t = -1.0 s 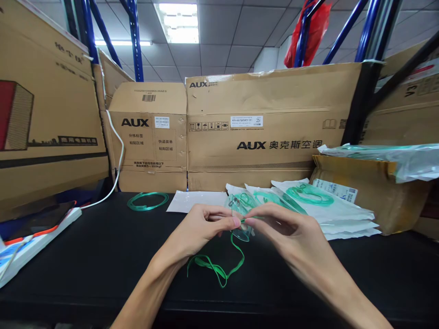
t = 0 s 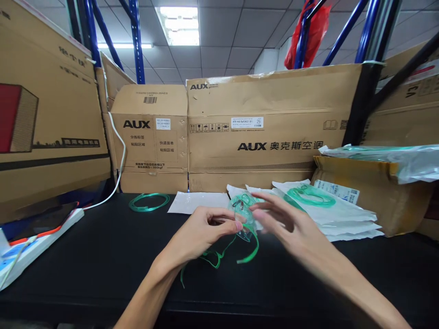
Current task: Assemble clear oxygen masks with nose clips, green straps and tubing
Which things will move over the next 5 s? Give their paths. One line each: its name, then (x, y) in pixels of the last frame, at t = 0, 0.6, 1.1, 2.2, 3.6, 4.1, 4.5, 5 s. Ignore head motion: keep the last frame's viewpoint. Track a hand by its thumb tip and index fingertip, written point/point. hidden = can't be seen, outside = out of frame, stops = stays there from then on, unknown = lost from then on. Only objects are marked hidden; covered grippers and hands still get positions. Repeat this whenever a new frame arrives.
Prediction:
clear oxygen mask: (244, 216) (244, 213) (245, 213) (240, 219) (253, 236) (253, 231) (254, 229) (255, 221)
green elastic strap: (217, 257) (214, 246) (215, 249) (213, 247) (226, 231) (227, 222) (230, 222) (229, 231)
left hand: (245, 224)/(251, 227) (178, 264)/(192, 266) (199, 250)/(198, 260) (224, 216)/(228, 217) (235, 223)/(238, 221) (243, 231)/(245, 207) (243, 224)/(247, 212) (237, 220)/(242, 213)
right hand: (254, 206)/(250, 196) (242, 217)/(239, 210) (244, 217)/(240, 210) (243, 217)/(238, 209) (245, 219)/(245, 227) (252, 218)/(247, 224) (256, 220)/(248, 222) (259, 220)/(249, 218)

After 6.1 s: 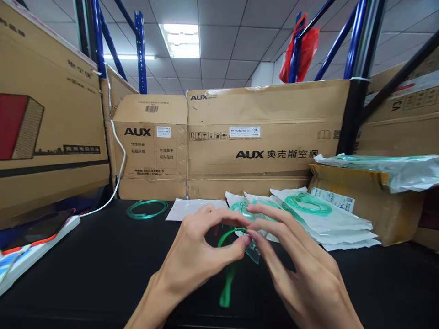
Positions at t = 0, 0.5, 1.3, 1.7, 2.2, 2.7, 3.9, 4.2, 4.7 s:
clear oxygen mask: (250, 236) (250, 236) (238, 229) (242, 225) (259, 215) (260, 239) (247, 268) (262, 254) (273, 252)
green elastic strap: (228, 270) (234, 273) (217, 270) (222, 266) (225, 237) (220, 251) (210, 260) (228, 253) (256, 257)
coiled green tubing: (147, 209) (147, 209) (147, 209) (147, 209) (147, 209) (147, 209) (148, 216) (170, 249) (180, 263)
left hand: (243, 237)/(252, 225) (243, 239)/(253, 226) (234, 233)/(237, 220) (236, 230)/(237, 220) (221, 245)/(220, 237) (189, 265)/(192, 256) (146, 228)/(149, 227) (196, 269)/(198, 262) (153, 257)/(134, 278)
right hand: (257, 234)/(247, 229) (260, 232)/(248, 229) (296, 215)/(283, 219) (275, 219)/(267, 201) (256, 213)/(255, 210) (259, 233)/(253, 233) (239, 276)/(235, 252) (253, 259)/(251, 240) (217, 271)/(198, 270)

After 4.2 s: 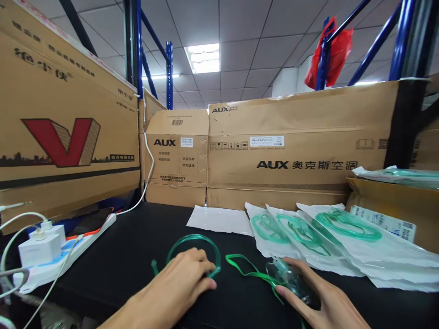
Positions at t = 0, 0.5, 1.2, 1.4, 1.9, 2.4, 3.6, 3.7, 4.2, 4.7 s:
clear oxygen mask: (288, 278) (301, 277) (301, 277) (301, 277) (301, 277) (301, 277) (327, 237) (329, 234) (296, 244) (270, 262)
green elastic strap: (250, 270) (282, 279) (282, 279) (282, 279) (282, 279) (282, 279) (313, 260) (316, 258) (324, 305) (302, 294)
coiled green tubing: (192, 257) (202, 272) (212, 279) (216, 285) (211, 285) (216, 288) (224, 292) stops
left hand: (216, 281)/(218, 274) (176, 262)/(158, 280) (181, 257)/(189, 253) (187, 243)/(195, 240) (206, 253)/(215, 250) (209, 254)/(216, 251) (230, 249)/(235, 247) (230, 250)/(234, 248) (234, 248)/(237, 247) (239, 249)/(243, 248)
right hand: (277, 281)/(275, 260) (238, 288)/(218, 283) (235, 305)/(215, 315) (239, 312)/outside (235, 293)/(222, 302) (299, 243)/(297, 255) unknown

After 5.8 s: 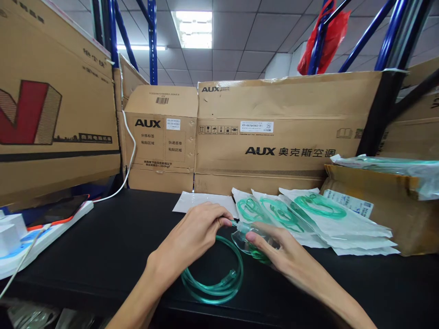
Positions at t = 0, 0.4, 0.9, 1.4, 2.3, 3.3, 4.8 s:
clear oxygen mask: (251, 239) (250, 237) (247, 239) (249, 241) (251, 243) (249, 228) (250, 244)
green elastic strap: (259, 255) (257, 256) (255, 258) (256, 257) (262, 263) hidden (268, 268)
left hand: (224, 220)/(233, 225) (221, 218)/(231, 225) (225, 218)/(231, 224) (231, 226)/(234, 228) (226, 220)/(235, 224) (234, 231)/(233, 238) (232, 228)/(239, 230)
right hand: (246, 232)/(243, 238) (241, 234)/(238, 222) (241, 225)/(243, 244) (242, 230)/(246, 248) (249, 229)/(245, 235) (251, 239)/(240, 214) (248, 236)/(249, 248)

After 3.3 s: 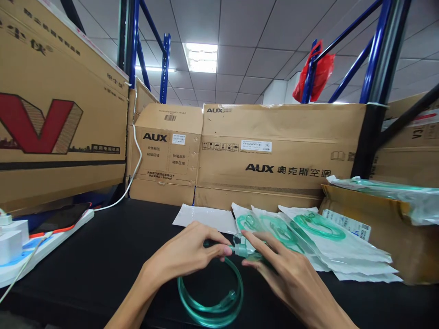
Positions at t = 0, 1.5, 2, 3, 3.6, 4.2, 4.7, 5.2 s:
clear oxygen mask: (248, 246) (250, 262) (252, 264) (250, 265) (250, 248) (248, 248) (250, 250) (248, 260)
green elastic strap: hidden (267, 287) (275, 296) (263, 294) hidden hidden hidden (261, 284)
left hand: (234, 248)/(233, 255) (232, 245)/(239, 248) (231, 237)/(238, 243) (229, 244)/(236, 252) (234, 247)/(236, 247) (224, 245)/(228, 255) (224, 241)/(230, 251) (226, 242)/(232, 251)
right hand: (251, 257)/(240, 231) (247, 253)/(248, 267) (252, 242)/(261, 275) (251, 257)/(245, 254) (249, 253)/(242, 233) (245, 259)/(238, 234) (248, 254)/(240, 239) (244, 253)/(235, 253)

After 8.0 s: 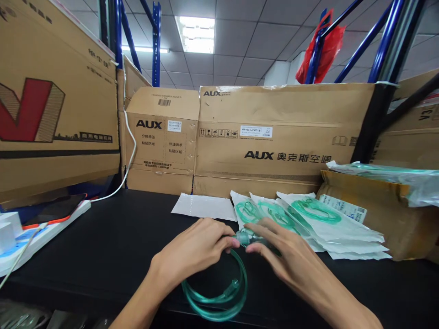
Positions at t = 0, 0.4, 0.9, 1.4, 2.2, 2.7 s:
left hand: (233, 238)/(236, 246) (230, 237)/(234, 244) (230, 230)/(235, 240) (231, 229)/(235, 236) (236, 229)/(241, 230) (234, 225)/(240, 233)
right hand: (250, 240)/(240, 228) (251, 239)/(241, 222) (249, 236)/(241, 221) (245, 235)/(243, 237) (250, 230)/(268, 257) (253, 225)/(268, 256)

